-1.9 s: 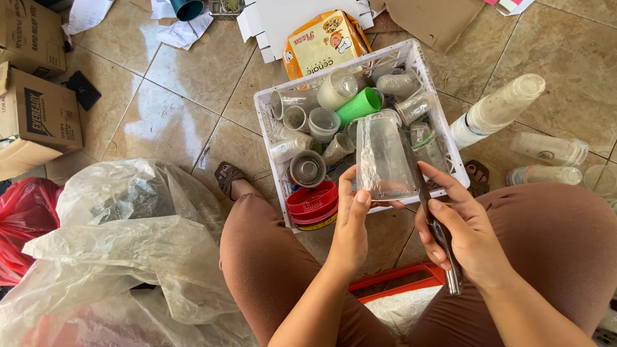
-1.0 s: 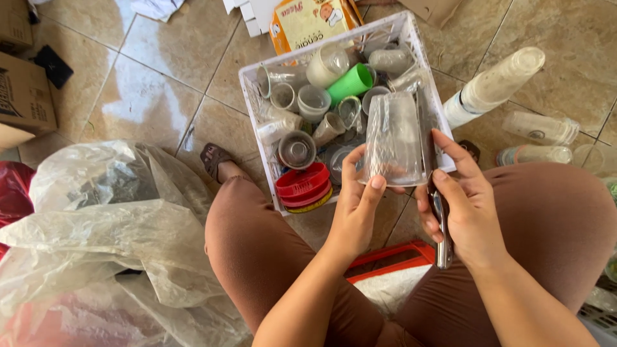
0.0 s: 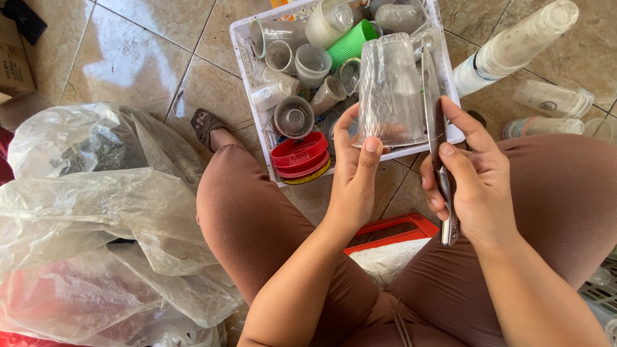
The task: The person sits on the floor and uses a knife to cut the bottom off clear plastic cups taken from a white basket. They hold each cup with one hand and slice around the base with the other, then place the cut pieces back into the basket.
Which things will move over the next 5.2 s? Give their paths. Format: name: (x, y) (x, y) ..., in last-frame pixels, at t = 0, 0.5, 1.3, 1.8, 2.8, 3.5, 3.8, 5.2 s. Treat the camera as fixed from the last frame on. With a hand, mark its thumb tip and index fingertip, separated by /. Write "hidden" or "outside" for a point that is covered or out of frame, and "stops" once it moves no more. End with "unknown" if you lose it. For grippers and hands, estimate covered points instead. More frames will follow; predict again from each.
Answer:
clear plastic cup: (390, 92) (372, 86) (402, 96) (378, 87) (371, 91) (399, 98) (384, 90) (382, 85)
left hand: (373, 142)/(362, 106) (367, 135)/(334, 87) (402, 147)/(367, 92) (383, 137)/(341, 92) (375, 152)/(365, 109) (400, 160)/(387, 114) (391, 150)/(373, 108) (392, 133)/(371, 107)
right hand: (446, 150)/(442, 100) (436, 156)/(428, 109) (447, 150)/(442, 102) (432, 153)/(430, 106) (438, 153)/(426, 106) (451, 144)/(441, 96) (442, 147)/(433, 98) (439, 148)/(438, 100)

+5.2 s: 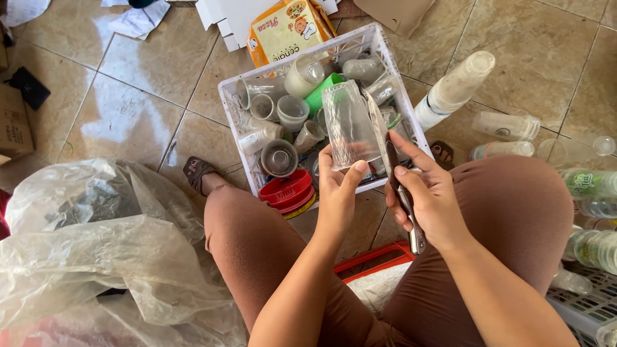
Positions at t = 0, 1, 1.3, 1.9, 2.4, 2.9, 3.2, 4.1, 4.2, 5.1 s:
clear plastic cup: (351, 125) (350, 129) (349, 129) (348, 131) (349, 135) (356, 132) (361, 134) (356, 134) (355, 134) (305, 121)
metal kitchen knife: (393, 172) (390, 171) (390, 171) (389, 172) (397, 172) (402, 175) (405, 175) (409, 170) (413, 169) (384, 166)
left hand: (363, 163)/(345, 143) (358, 165)/(343, 144) (357, 166)/(342, 144) (359, 166)/(342, 145) (367, 176)/(339, 149) (357, 173)/(331, 145) (362, 178)/(333, 146) (362, 174)/(331, 142) (362, 174)/(335, 144) (311, 157)/(291, 135)
right hand: (401, 172)/(395, 134) (398, 175)/(392, 137) (398, 175)/(390, 137) (398, 176)/(388, 139) (403, 175)/(395, 138) (408, 176)/(399, 137) (410, 173)/(401, 134) (420, 166)/(420, 126) (420, 165)/(417, 124) (384, 166)/(397, 137)

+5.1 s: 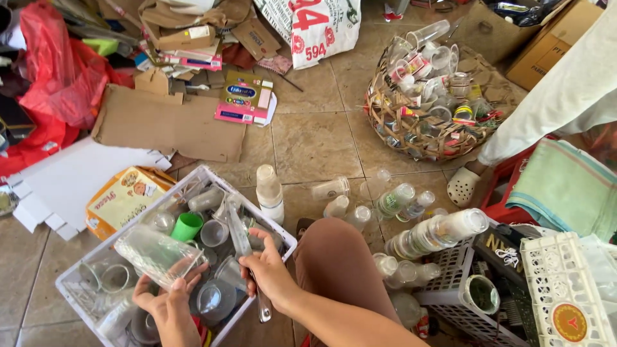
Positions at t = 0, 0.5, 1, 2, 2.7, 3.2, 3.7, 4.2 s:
clear plastic cup: (162, 256) (167, 257) (191, 296) (50, 336) (166, 262) (190, 246) (176, 238) (143, 237)
metal kitchen knife: (247, 260) (241, 263) (251, 257) (301, 197) (274, 229) (251, 248) (231, 254) (225, 239)
left hand: (178, 285)/(153, 275) (191, 287)/(148, 273) (214, 336)/(166, 303) outside (167, 293)/(170, 270) (181, 269)/(185, 259) (186, 262)/(168, 255) (138, 268)/(148, 254)
right hand: (244, 260)/(248, 233) (247, 249)/(234, 244) (253, 239)/(240, 240) (309, 182)/(290, 185) (264, 213)/(256, 216) (244, 241)/(240, 244) (227, 250)/(221, 252) (228, 230)/(217, 239)

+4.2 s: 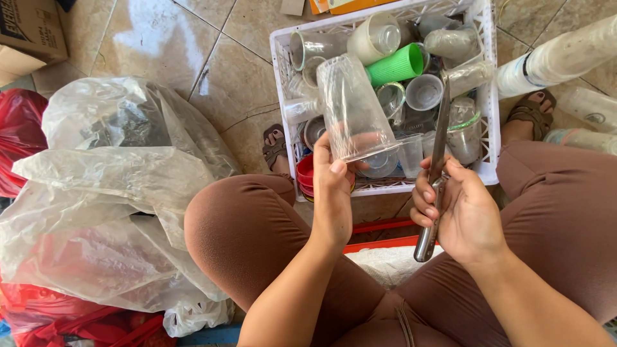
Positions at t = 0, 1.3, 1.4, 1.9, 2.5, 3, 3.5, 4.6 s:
clear plastic cup: (354, 108) (384, 118) (384, 122) (388, 130) (386, 131) (387, 131) (389, 129) (393, 129)
metal kitchen knife: (436, 169) (435, 171) (429, 172) (430, 176) (427, 174) (424, 173) (421, 177) (423, 189)
left hand: (338, 162)/(341, 125) (390, 180)/(363, 124) (390, 182)/(364, 131) (392, 186)/(361, 137) (391, 185)/(359, 138) (392, 186)/(360, 136) (392, 184)/(360, 135) (395, 180)/(359, 132)
right hand: (450, 163)/(424, 159) (460, 159)/(424, 164) (454, 161)/(420, 168) (452, 164)/(416, 167) (448, 162)/(414, 167) (443, 160)/(409, 163) (440, 162)/(405, 165) (446, 161)/(427, 177)

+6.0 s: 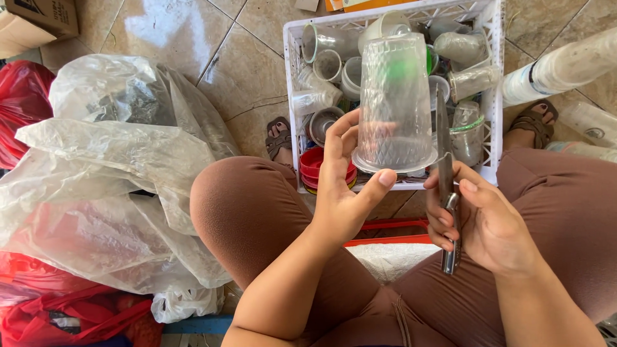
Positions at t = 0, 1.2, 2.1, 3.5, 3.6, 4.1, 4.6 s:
clear plastic cup: (394, 103) (402, 100) (396, 98) (412, 106) (407, 104) (400, 105) (391, 94)
metal kitchen knife: (446, 181) (450, 189) (445, 177) (460, 181) (456, 184) (451, 180) (444, 181)
left hand: (391, 176)/(364, 113) (375, 158)/(381, 122) (402, 169)/(367, 110) (391, 180)/(376, 109) (390, 176)/(374, 108) (387, 167)/(368, 113) (382, 158)/(359, 108)
right hand: (463, 179)/(433, 183) (473, 190)/(440, 191) (455, 182)/(428, 180) (475, 191)/(476, 203) (474, 193)/(473, 202) (472, 190)/(472, 195) (458, 188)/(460, 210)

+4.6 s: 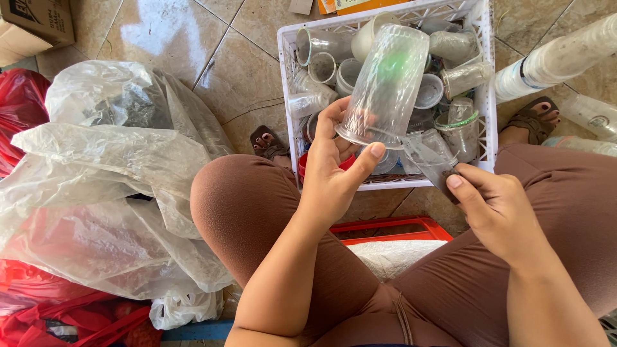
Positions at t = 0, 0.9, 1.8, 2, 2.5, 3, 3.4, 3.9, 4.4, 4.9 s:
clear plastic cup: (386, 88) (384, 91) (406, 101) (404, 98) (381, 88) (407, 99) (412, 101) (415, 99) (438, 107) (424, 93)
metal kitchen knife: (441, 175) (446, 179) (454, 172) (454, 170) (444, 177) (450, 174) (453, 175) (462, 173) (475, 173) (494, 150)
left hand: (378, 152)/(354, 103) (390, 155)/(363, 113) (413, 167)/(380, 123) (413, 164)/(381, 120) (392, 147)/(359, 112) (418, 161)/(385, 123) (407, 157)/(386, 126) (414, 153)/(383, 124) (443, 164)/(397, 126) (439, 160)/(381, 110)
right hand: (455, 182)/(458, 204) (454, 181)/(442, 193) (457, 170)/(454, 196) (456, 168)/(453, 194) (445, 174)/(439, 197) (454, 169)/(446, 193) (458, 173)/(453, 197) (467, 168)/(457, 196) (480, 159)/(465, 184) (512, 149)/(475, 156)

